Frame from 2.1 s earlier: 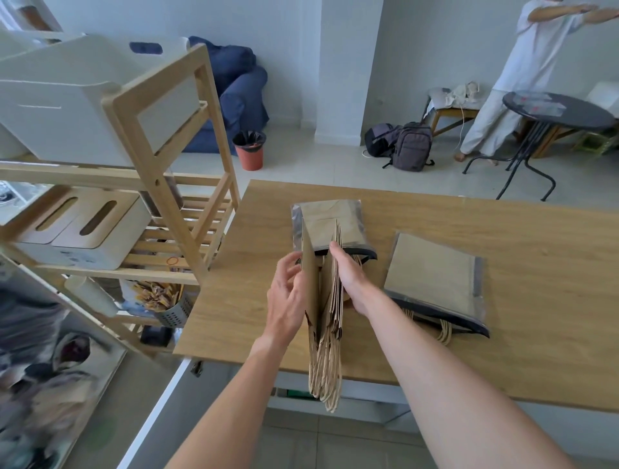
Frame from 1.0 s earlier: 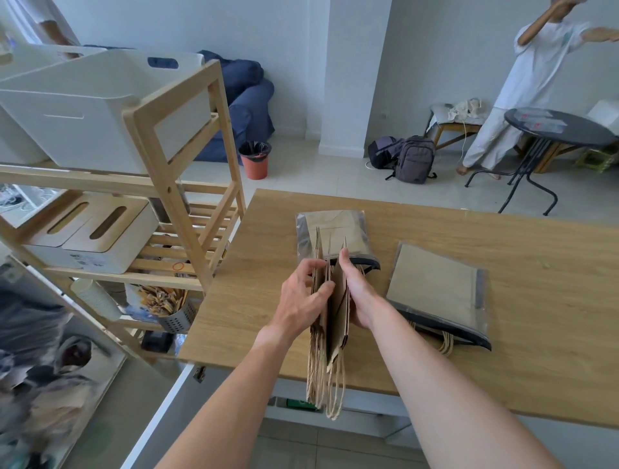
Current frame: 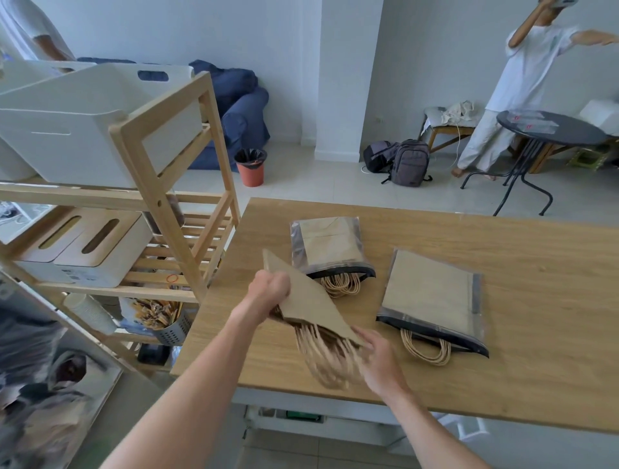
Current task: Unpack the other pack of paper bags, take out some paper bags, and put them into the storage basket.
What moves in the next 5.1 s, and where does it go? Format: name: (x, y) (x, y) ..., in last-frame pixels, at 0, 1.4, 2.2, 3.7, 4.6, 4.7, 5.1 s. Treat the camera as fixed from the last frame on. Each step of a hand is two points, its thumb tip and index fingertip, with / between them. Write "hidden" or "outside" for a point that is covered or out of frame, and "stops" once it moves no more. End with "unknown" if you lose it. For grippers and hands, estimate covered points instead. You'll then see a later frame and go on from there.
stack of loose brown paper bags: (309, 305) (324, 297) (343, 279) (97, 73) (123, 110) stops
left hand: (284, 287)/(280, 287) (285, 274)/(301, 284) (301, 246)/(304, 250) (51, 69)/(64, 72) (85, 96)/(84, 96) (105, 64)/(108, 74) (278, 108)/(290, 99)
right hand: (349, 355)/(345, 325) (344, 287)/(360, 281) (380, 247)/(375, 256) (136, 99)/(141, 105) (141, 87)/(150, 86) (157, 59)/(166, 62) (316, 150)/(320, 158)

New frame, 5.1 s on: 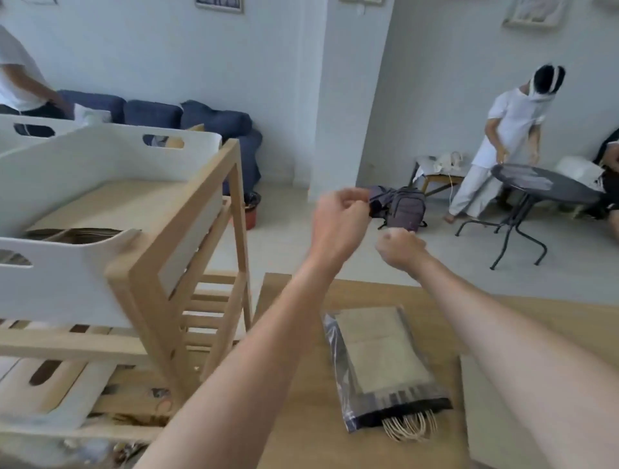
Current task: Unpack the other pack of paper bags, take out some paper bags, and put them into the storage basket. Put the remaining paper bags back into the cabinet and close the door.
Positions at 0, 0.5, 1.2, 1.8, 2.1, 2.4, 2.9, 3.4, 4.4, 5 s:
narrow plastic pack of paper bags: (382, 366) (387, 367) outside outside outside outside outside outside stops
wide plastic pack of paper bags: (498, 416) (498, 416) (498, 416) (498, 416) (498, 416) (498, 416) hidden hidden (544, 449) outside
left hand: (357, 211)/(376, 199) (370, 384)/(359, 385) outside outside outside outside outside outside (504, 458)/outside outside
right hand: (380, 245)/(380, 251) (399, 395)/(425, 372) outside outside outside outside outside outside outside outside

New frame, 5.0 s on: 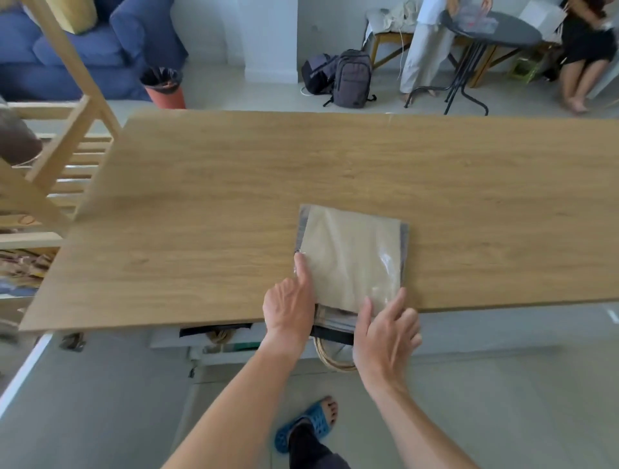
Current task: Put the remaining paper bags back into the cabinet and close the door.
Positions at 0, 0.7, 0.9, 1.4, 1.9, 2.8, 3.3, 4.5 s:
wide plastic pack of paper bags: (352, 268) (297, 382) (297, 355) (284, 292) (281, 282) (282, 308) stops
white cabinet door: (97, 406) (97, 406) (97, 406) (97, 406) (97, 406) (97, 406) outside outside
left hand: (290, 286)/(294, 244) (246, 449)/(242, 396) (252, 402)/(246, 363) (253, 317)/(250, 294) (257, 296)/(246, 282) outside outside outside
right hand: (369, 299)/(401, 295) (318, 424)/(347, 408) (316, 389)/(341, 373) (300, 307)/(320, 293) (297, 295)/(318, 286) outside/(4, 468) outside (396, 455)/(393, 398)

